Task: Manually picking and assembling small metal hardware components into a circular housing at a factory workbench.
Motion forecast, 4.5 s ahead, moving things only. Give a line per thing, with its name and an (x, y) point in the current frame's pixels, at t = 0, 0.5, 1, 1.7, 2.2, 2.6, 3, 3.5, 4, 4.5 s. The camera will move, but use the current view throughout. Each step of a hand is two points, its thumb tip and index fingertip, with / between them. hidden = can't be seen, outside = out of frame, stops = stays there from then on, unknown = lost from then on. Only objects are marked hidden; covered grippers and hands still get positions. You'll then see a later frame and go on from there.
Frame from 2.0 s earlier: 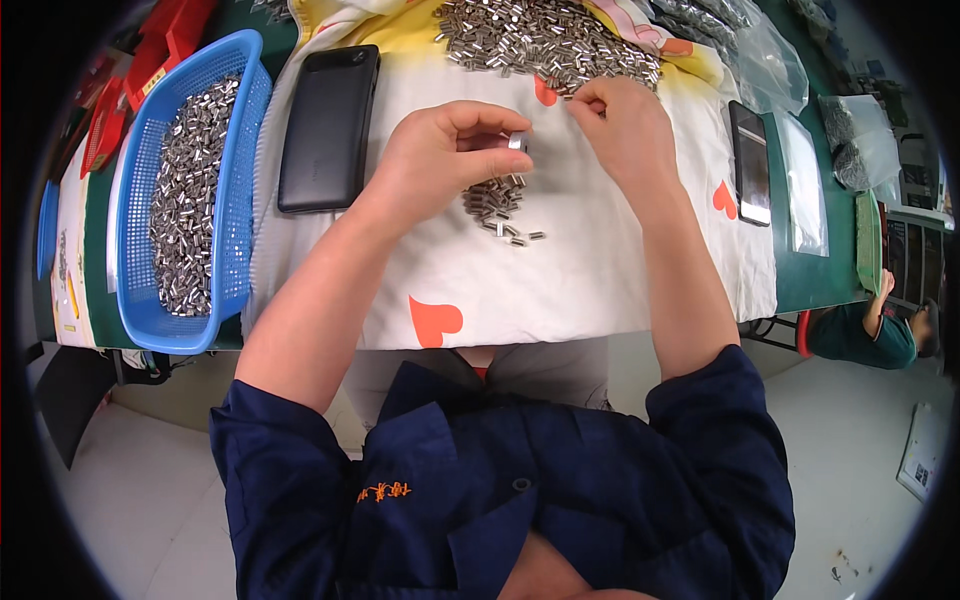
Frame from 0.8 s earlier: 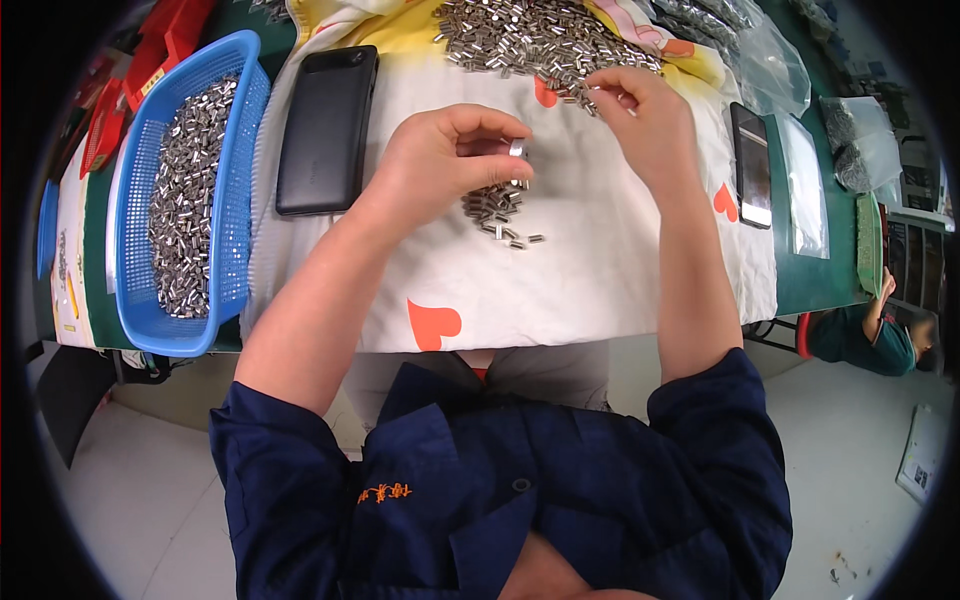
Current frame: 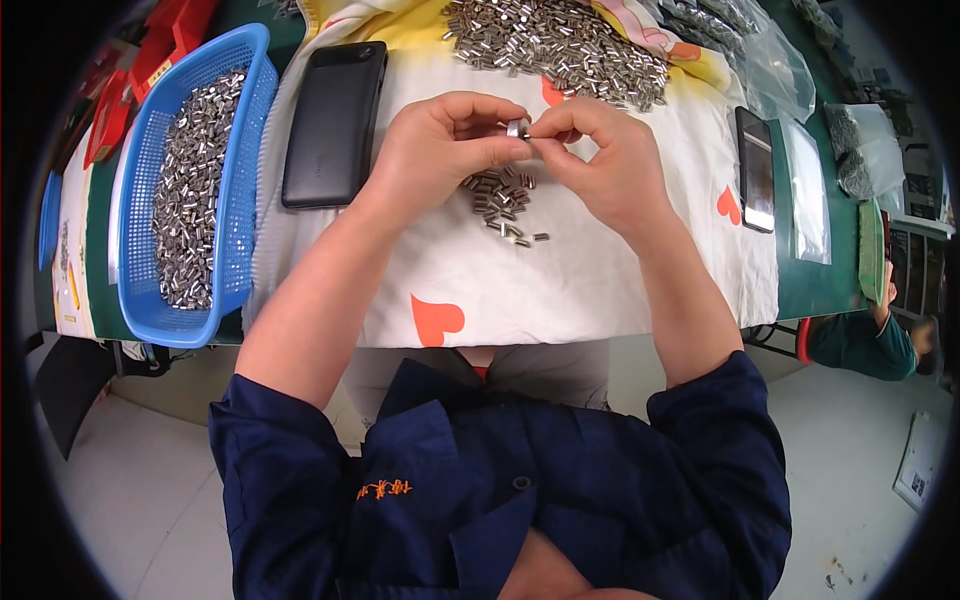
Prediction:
round metal ring housing: (518, 129) (528, 146) (525, 140) (511, 125) (509, 142) (476, 95) (529, 147) (560, 179) (565, 179) (566, 194)
small pile of metal sleeves: (501, 201) (501, 201) (501, 201) (501, 201) (501, 201) (494, 207) (511, 228) stops
large pile of metal sleeves: (552, 46) (552, 46) (552, 46) (552, 46) (552, 46) (552, 46) (557, 43) (561, 37) (529, 40) (541, 36)
left hand: (517, 143)/(517, 116) (528, 162)/(530, 133) (528, 156)/(529, 128) (512, 140)/(511, 111) (507, 151)/(515, 122) (452, 84)/(470, 59) (533, 161)/(542, 137) (554, 198)/(574, 170) (560, 197)/(576, 171) (560, 217)/(581, 192)
right hand: (544, 143)/(540, 133) (563, 131)/(557, 121) (577, 101)/(576, 94) (532, 137)/(530, 123) (559, 138)/(549, 130) (502, 230)/(484, 189) (630, 77)/(646, 51) (475, 31)/(470, 8) (569, 40)/(558, 28) (551, 53)/(544, 40)

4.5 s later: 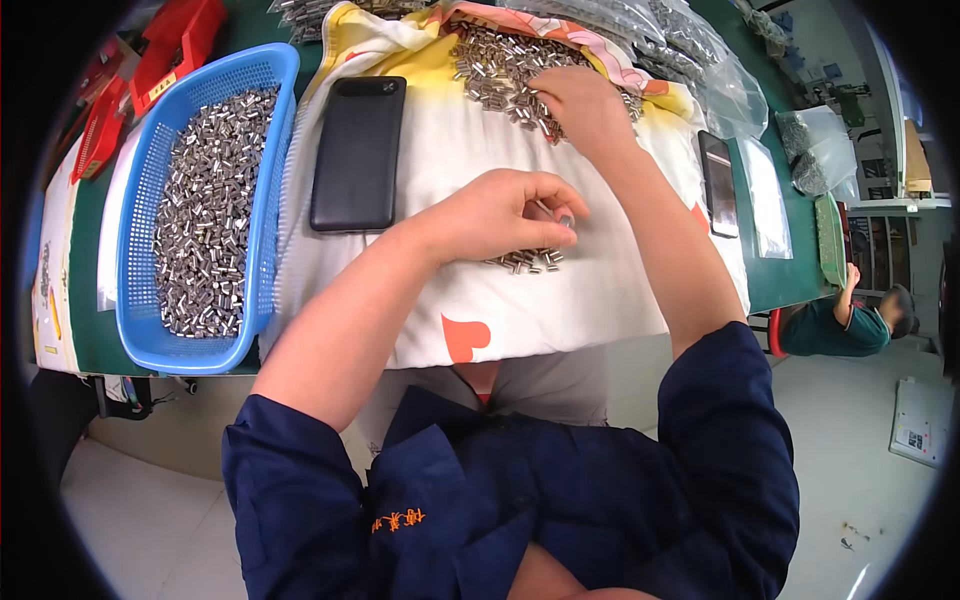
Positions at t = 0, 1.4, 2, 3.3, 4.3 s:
round metal ring housing: (566, 219) (530, 154) (533, 168) (530, 157) (536, 161)
large pile of metal sleeves: (533, 78) (561, 86) stops
left hand: (562, 239)/(578, 216) (529, 164)/(530, 139) (537, 183)/(531, 156) (535, 172)/(530, 148) (540, 178)/(539, 154)
right hand: (540, 94)/(534, 82) (559, 165)/(553, 156) (559, 175)/(554, 164) (551, 168)/(550, 160) (565, 148)/(562, 141)

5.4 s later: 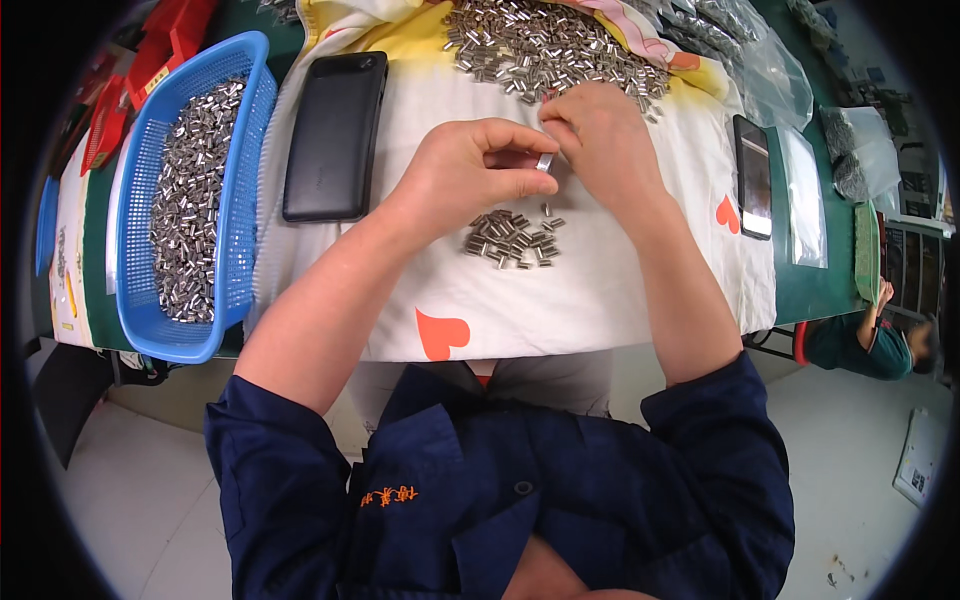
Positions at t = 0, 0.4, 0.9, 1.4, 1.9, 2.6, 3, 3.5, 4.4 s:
round metal ring housing: (545, 162) (529, 130) (527, 128) (547, 164) (529, 132) (547, 160) (548, 172) (533, 136) (532, 139)
left hand: (539, 184)/(545, 151) (528, 144)/(531, 116) (529, 141)/(528, 116) (548, 189)/(551, 158) (526, 144)/(529, 118) (549, 180)/(548, 151) (549, 197)/(552, 169) (529, 146)/(533, 122) (533, 155)/(529, 129)
right hand: (556, 117)/(554, 112) (562, 143)/(553, 130) (554, 140)/(549, 132) (572, 109)/(568, 104) (560, 143)/(557, 138) (581, 140)/(574, 123) (559, 119)/(556, 114) (568, 138)/(563, 129) (553, 151)/(549, 138)

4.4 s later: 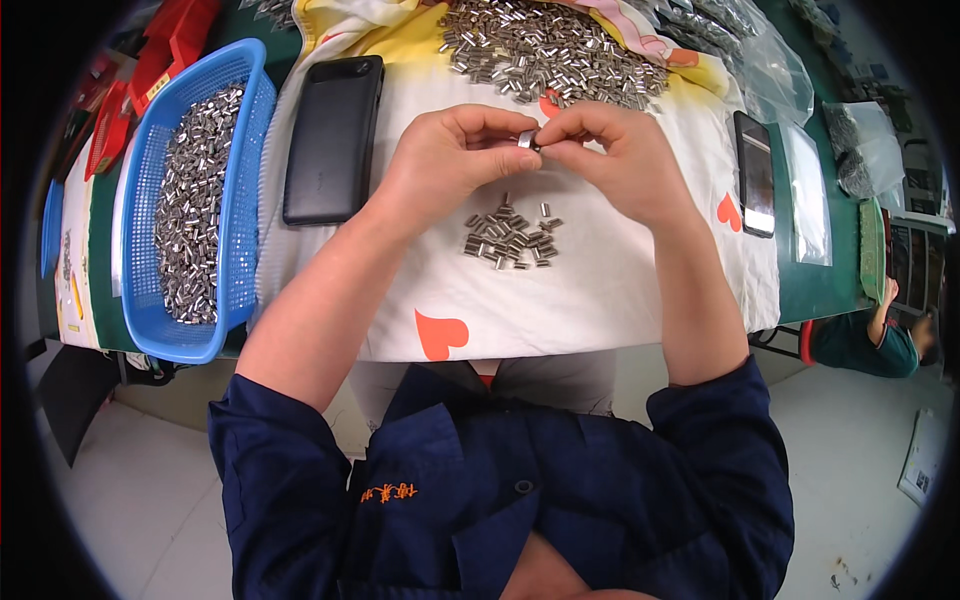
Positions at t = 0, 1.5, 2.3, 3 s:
round metal ring housing: (528, 139) (531, 152) (526, 129) (537, 160)
left hand: (529, 156)/(526, 130) (533, 168)/(533, 139) (522, 142)/(523, 115) (538, 178)/(541, 148)
right hand: (549, 151)/(545, 139) (557, 153)/(557, 143) (555, 141)/(549, 135) (571, 144)/(568, 127)

